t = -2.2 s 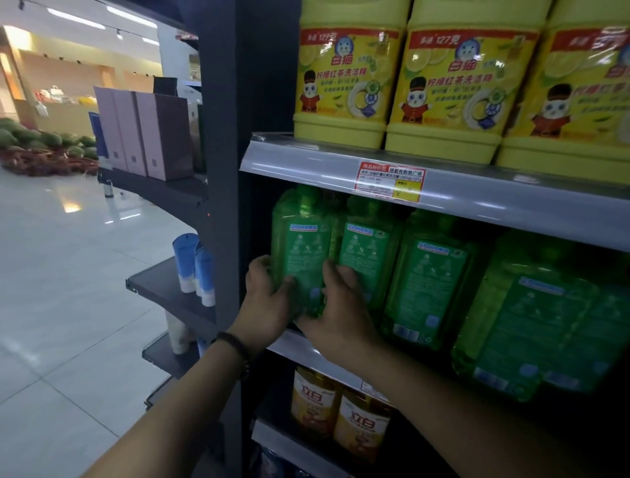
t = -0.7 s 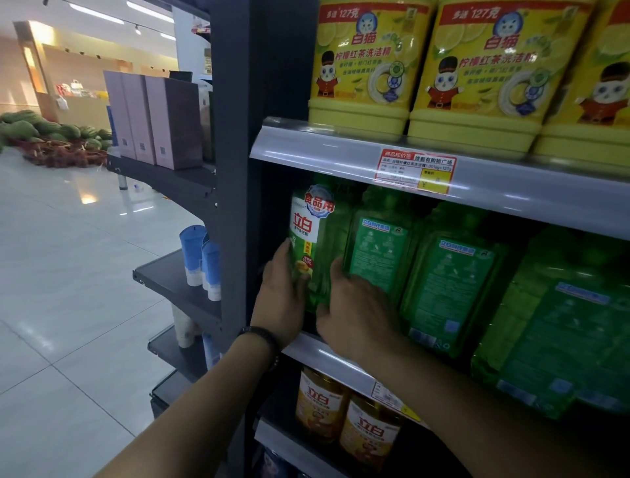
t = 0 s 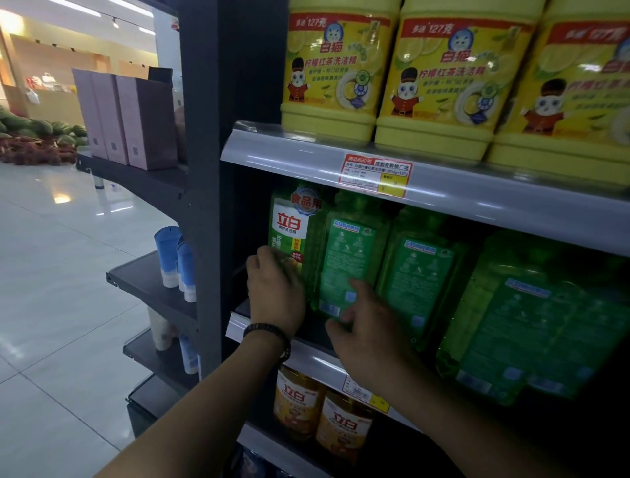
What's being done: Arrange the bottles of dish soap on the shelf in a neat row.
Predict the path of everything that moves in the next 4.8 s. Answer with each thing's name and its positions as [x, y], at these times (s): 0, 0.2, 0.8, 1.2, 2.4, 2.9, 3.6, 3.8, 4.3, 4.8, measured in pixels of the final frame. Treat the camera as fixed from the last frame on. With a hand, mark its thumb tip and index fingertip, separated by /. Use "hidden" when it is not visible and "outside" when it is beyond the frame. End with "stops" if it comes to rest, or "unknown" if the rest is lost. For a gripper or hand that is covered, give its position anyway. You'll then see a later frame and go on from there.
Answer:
green dish soap bottle: [348, 256] [351, 257] [364, 263] [366, 266] [364, 267] [371, 258] [457, 268] stops
green dish soap bottle: [415, 281] [415, 281] [415, 281] [415, 281] [415, 281] [415, 281] [427, 278] [426, 280] [417, 294] [410, 295]
left hand: [287, 268]/[283, 259] [318, 280]/[318, 253] [326, 298]/[328, 277] [325, 293]/[340, 270] [320, 328]/[336, 268] [334, 320]/[340, 261] [407, 295]/[392, 271] [397, 279]/[385, 264] [361, 310]/[382, 293] [358, 312]/[378, 293]
right hand: [326, 315]/[352, 270] [335, 321]/[370, 275] [350, 327]/[382, 273] [352, 322]/[380, 265] [366, 356]/[359, 287] [354, 332]/[363, 271] [397, 374]/[407, 347] [393, 361]/[401, 328] [393, 417]/[394, 363] [404, 404]/[410, 319]

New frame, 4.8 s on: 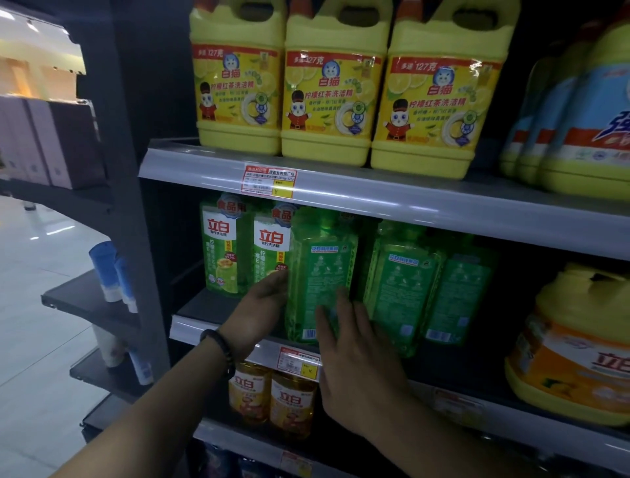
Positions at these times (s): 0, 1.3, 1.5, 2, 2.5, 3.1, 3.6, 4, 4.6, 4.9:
green dish soap bottle: [322, 278] [320, 276] [322, 277] [330, 270] [334, 261] [331, 267] stops
green dish soap bottle: [402, 288] [402, 288] [402, 288] [402, 288] [402, 288] [401, 292] [397, 296] [375, 292] [353, 290] [336, 287]
left hand: [283, 298]/[300, 280] [288, 264]/[304, 209] [295, 272]/[305, 218] [304, 333]/[316, 261] [331, 327]/[322, 262] [389, 354]/[379, 294] [394, 348]/[368, 298] [394, 347]/[359, 294] [349, 328]/[340, 285] [313, 318]/[305, 295]
right hand: [318, 366]/[319, 297] [313, 360]/[310, 289] [310, 355]/[320, 288] [334, 346]/[346, 277] [337, 329]/[353, 267] [436, 348]/[446, 311] [426, 356]/[414, 307] [414, 364]/[404, 311] [381, 326]/[399, 286] [354, 332]/[356, 303]

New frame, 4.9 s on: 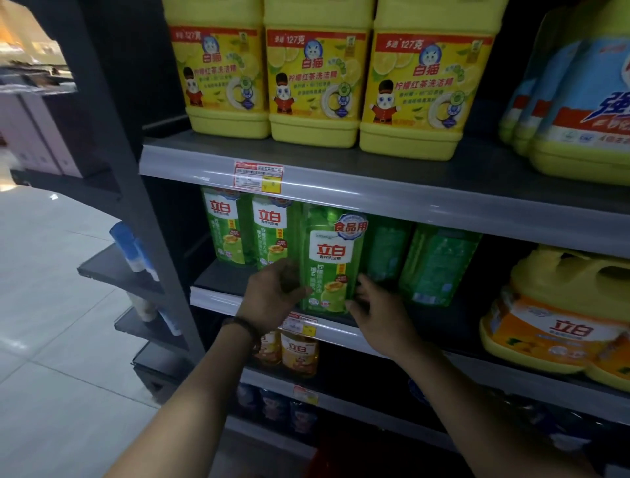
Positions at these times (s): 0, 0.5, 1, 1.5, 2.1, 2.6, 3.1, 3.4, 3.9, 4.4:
green dish soap bottle: [331, 261] [268, 246] [220, 237] [213, 236] [209, 239] stops
green dish soap bottle: [438, 266] [438, 266] [438, 266] [438, 266] [438, 266] [438, 266] [424, 272] [404, 276] [374, 267] [347, 265]
left hand: [310, 290]/[302, 270] [264, 290]/[235, 245] [232, 291]/[203, 252] [219, 291]/[189, 249] [329, 304]/[332, 277] [404, 291]/[399, 254] [402, 300]/[400, 260] [407, 304]/[382, 262] [394, 282]/[362, 256] [334, 275]/[323, 246]
right hand: [346, 301]/[349, 274] [281, 305]/[297, 255] [231, 301]/[250, 241] [219, 302]/[241, 243] [359, 297]/[369, 274] [422, 302]/[465, 272] [430, 314]/[442, 276] [430, 329]/[436, 280] [411, 331]/[382, 293] [353, 287]/[366, 273]

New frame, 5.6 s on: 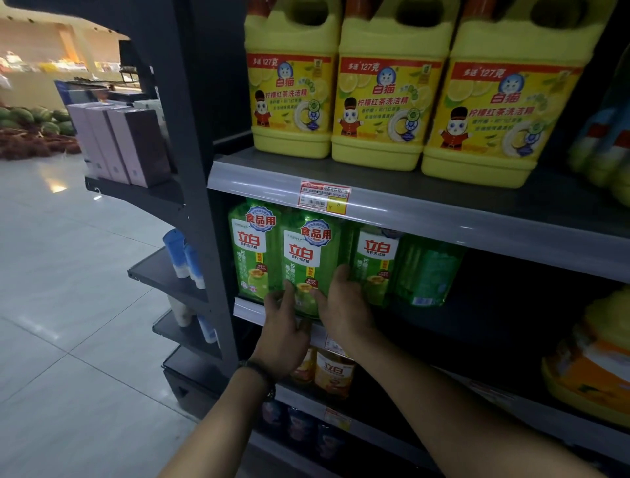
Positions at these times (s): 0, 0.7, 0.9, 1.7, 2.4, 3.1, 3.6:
green dish soap bottle: [428, 272] [428, 272] [439, 276] [449, 295] [433, 297] [406, 286] [375, 279]
left hand: [305, 318]/[287, 279] [410, 332]/[404, 299] [438, 318]/[417, 277] [441, 338]/[422, 295] [444, 324]/[420, 298] [401, 302]/[387, 280] [352, 320]/[343, 292]
right hand: [314, 288]/[340, 269] [432, 312]/[454, 297] [433, 310]/[450, 283] [440, 334]/[456, 310] [444, 351]/[429, 344] [408, 312]/[417, 278] [370, 304]/[390, 290]

